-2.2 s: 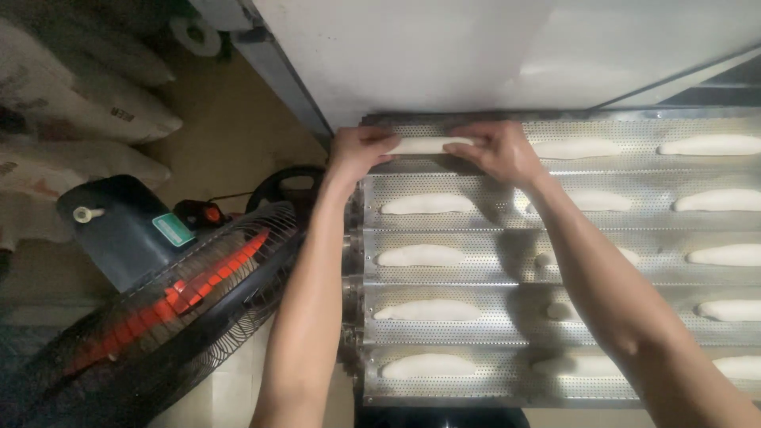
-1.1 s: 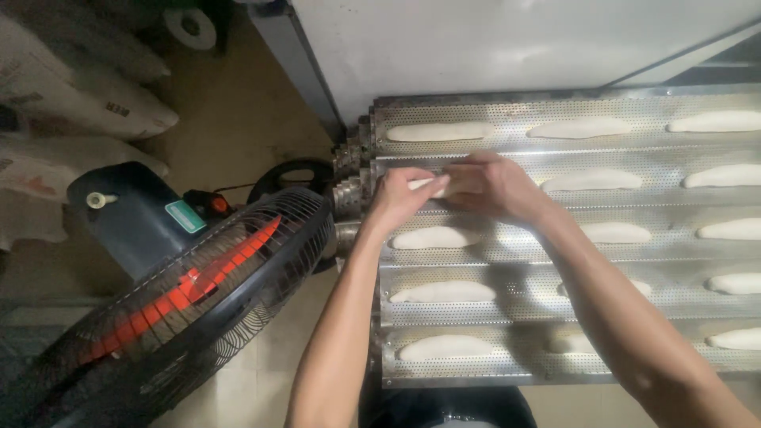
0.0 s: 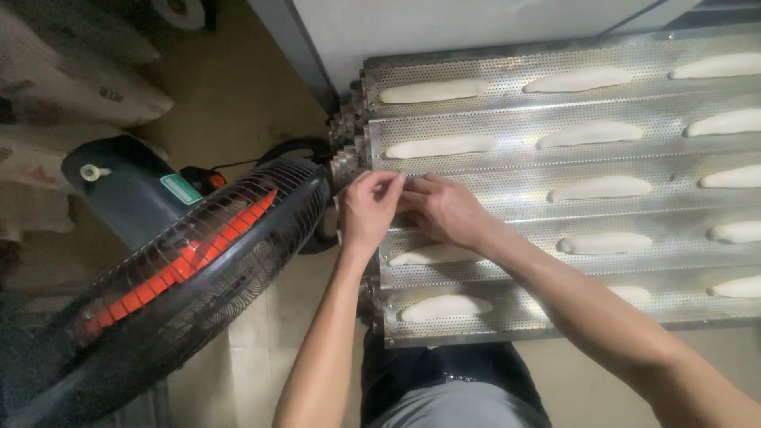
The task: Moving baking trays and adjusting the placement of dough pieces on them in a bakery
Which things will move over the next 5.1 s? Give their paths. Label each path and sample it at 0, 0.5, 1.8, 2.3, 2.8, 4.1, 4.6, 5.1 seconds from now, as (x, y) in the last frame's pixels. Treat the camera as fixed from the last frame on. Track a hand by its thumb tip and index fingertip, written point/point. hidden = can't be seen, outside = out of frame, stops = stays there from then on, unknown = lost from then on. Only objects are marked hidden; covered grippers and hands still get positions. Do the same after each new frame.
white dough piece: (410, 202) (425, 197) (443, 203) stops
white dough piece: (435, 254) (435, 254) (414, 261) (444, 258) (444, 257) (450, 261) stops
white dough piece: (445, 308) (445, 308) (445, 308) (445, 308) (445, 308) (454, 325) (449, 312) (471, 307)
left hand: (404, 176)/(401, 178) (440, 204)/(430, 190) (413, 244)/(419, 246) (443, 258)/(435, 232) (418, 260)/(406, 246) (439, 324)/(439, 302) (411, 307)/(404, 295) (481, 221)/(479, 214)
right hand: (416, 213)/(407, 206) (447, 211)/(440, 190) (417, 270)/(418, 262) (466, 268)/(456, 244) (494, 260)/(489, 245) (474, 333)/(462, 307) (494, 324)/(490, 306) (577, 184)/(572, 170)

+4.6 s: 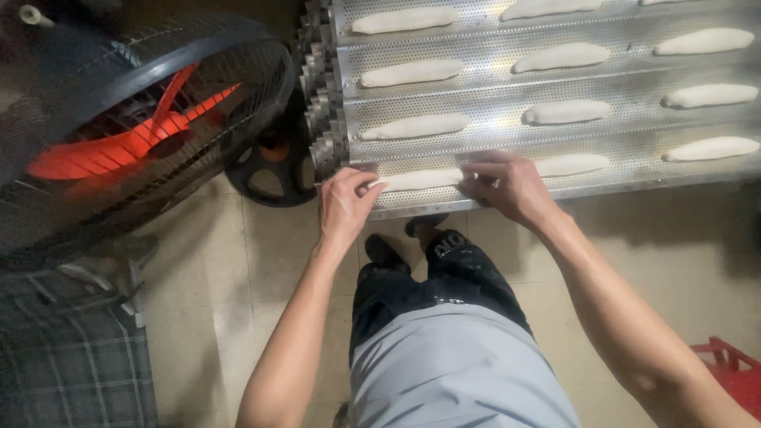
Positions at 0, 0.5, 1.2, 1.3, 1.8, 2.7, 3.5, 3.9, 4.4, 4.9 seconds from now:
white dough piece: (560, 57) (560, 57) (560, 57) (560, 57) (560, 57) (560, 57) (560, 57) (531, 66) (564, 50) (556, 58)
left hand: (383, 187)/(376, 177) (447, 78)/(444, 76) outside outside outside outside (519, 10)/(494, 7) outside/(497, 1) (582, 50)/(564, 42) (534, 58)/(515, 55)
right hand: (463, 189)/(458, 172) (539, 42)/(535, 29) outside outside outside (572, 7)/outside (597, 9)/outside (526, 77)/(520, 64) (589, 59)/(580, 42) (602, 60)/(596, 50)

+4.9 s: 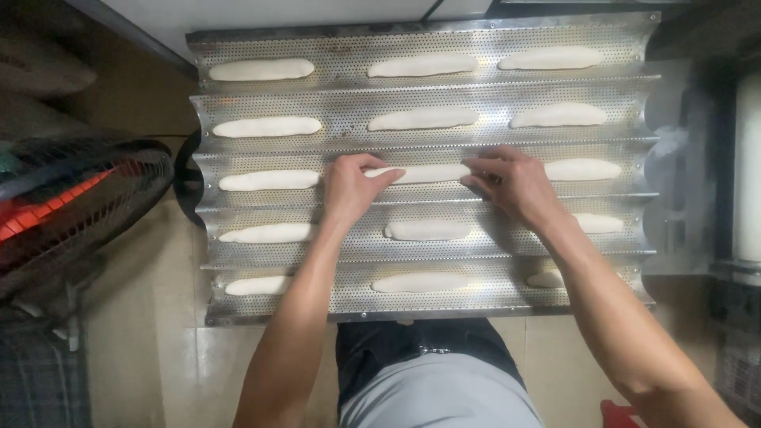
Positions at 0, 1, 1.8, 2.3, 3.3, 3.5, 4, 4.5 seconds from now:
white dough piece: (422, 282) (422, 282) (422, 282) (393, 288) (417, 287) (419, 286) (434, 279) (434, 279)
left hand: (397, 174)/(385, 165) (413, 240)/(412, 221) (381, 229)/(379, 223) (387, 275)/(390, 271) (392, 281)/(375, 269) (389, 280)/(368, 270) (451, 176)/(444, 169) (569, 39)/(550, 47)
right hand: (468, 180)/(464, 168) (438, 246)/(434, 229) (474, 233)/(469, 219) (400, 290)/(394, 284) (455, 287)/(457, 273) (462, 292)/(460, 277) (540, 105)/(538, 90) (562, 69)/(556, 53)

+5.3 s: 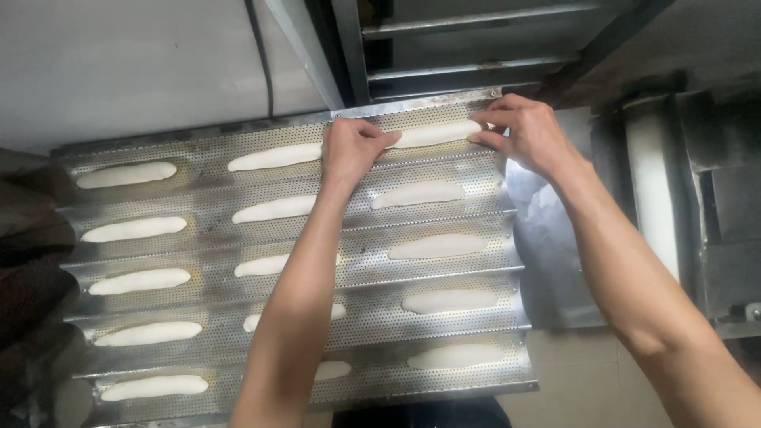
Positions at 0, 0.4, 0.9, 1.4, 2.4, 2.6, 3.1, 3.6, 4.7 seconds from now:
white dough piece: (417, 194) (398, 198) (419, 193) (435, 189) stops
white dough piece: (449, 301) (449, 301) (449, 301) (449, 301) (449, 301) (449, 301) (449, 301) (425, 304) (447, 300)
left hand: (401, 139)/(387, 135) (375, 145)/(370, 139) (426, 200)/(419, 184) (406, 195)/(403, 183) (447, 259)/(439, 246) (448, 255)/(437, 233) (416, 252)/(403, 241) (411, 288)/(403, 275) (402, 303)/(394, 292)
right hand: (475, 136)/(473, 119) (399, 203)/(394, 195) (438, 202)/(429, 184) (479, 191)/(478, 176) (459, 260)/(452, 243) (463, 255)/(458, 234) (496, 248)/(490, 234) (428, 317)/(420, 302) (490, 303)/(491, 288)

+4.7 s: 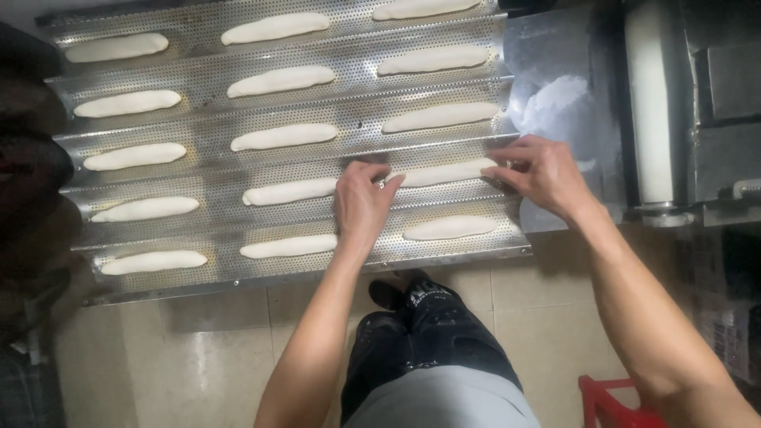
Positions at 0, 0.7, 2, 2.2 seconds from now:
left hand: (397, 179)/(389, 171) (439, 214)/(445, 218) (411, 231)/(392, 221) (410, 228)/(392, 220)
right hand: (484, 168)/(486, 156) (440, 247)/(432, 232) (491, 227)/(489, 211) (493, 229)/(489, 207)

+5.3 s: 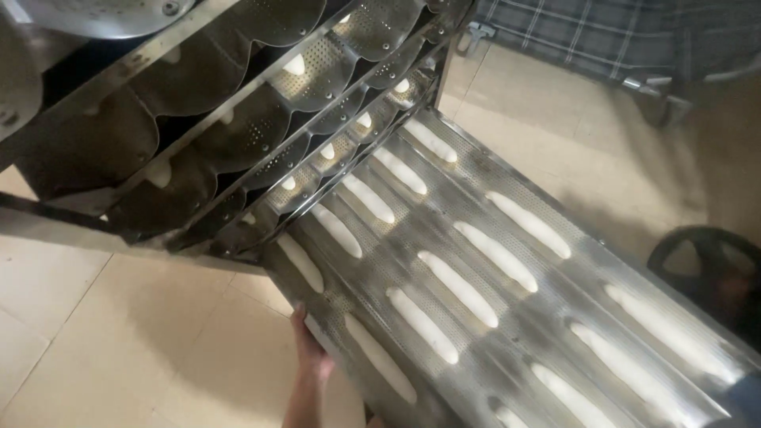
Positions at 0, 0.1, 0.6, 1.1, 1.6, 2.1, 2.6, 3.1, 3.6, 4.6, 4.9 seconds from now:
perforated metal baguette tray: (464, 295) (445, 272) (350, 192) hidden hidden hidden hidden hidden hidden hidden hidden
white dough piece: (430, 140) (426, 131) (409, 123) hidden hidden hidden hidden hidden hidden hidden hidden
white dough piece: (400, 170) (394, 161) (380, 153) hidden hidden hidden hidden hidden hidden hidden hidden
white dough piece: (369, 199) (363, 189) (351, 181) hidden hidden hidden hidden hidden hidden hidden hidden
white dough piece: (337, 231) (331, 219) (320, 212) hidden hidden hidden hidden hidden hidden hidden hidden
white dough piece: (300, 262) (296, 251) (288, 242) hidden hidden hidden hidden hidden hidden hidden hidden
white dough piece: (529, 224) (509, 205) hidden hidden hidden hidden hidden hidden hidden hidden hidden
white dough piece: (496, 256) (476, 235) hidden hidden hidden hidden hidden hidden hidden hidden hidden
white dough piece: (458, 289) (440, 267) hidden hidden hidden hidden hidden hidden hidden hidden hidden
white dough piece: (422, 325) (407, 300) hidden hidden hidden hidden hidden hidden hidden hidden hidden
white dough piece: (380, 357) (366, 333) hidden hidden hidden hidden hidden hidden hidden hidden hidden
white dough piece: (668, 331) (630, 300) hidden hidden hidden hidden hidden hidden hidden hidden hidden
white dough piece: (630, 373) (595, 341) hidden hidden hidden hidden hidden hidden hidden hidden hidden
white dough piece: (573, 398) (552, 377) hidden hidden hidden hidden hidden hidden hidden hidden hidden
white dough piece: (514, 420) (502, 402) hidden hidden hidden hidden hidden hidden hidden hidden hidden
left hand: (302, 303)/(324, 296) (289, 286)/(310, 273) unknown

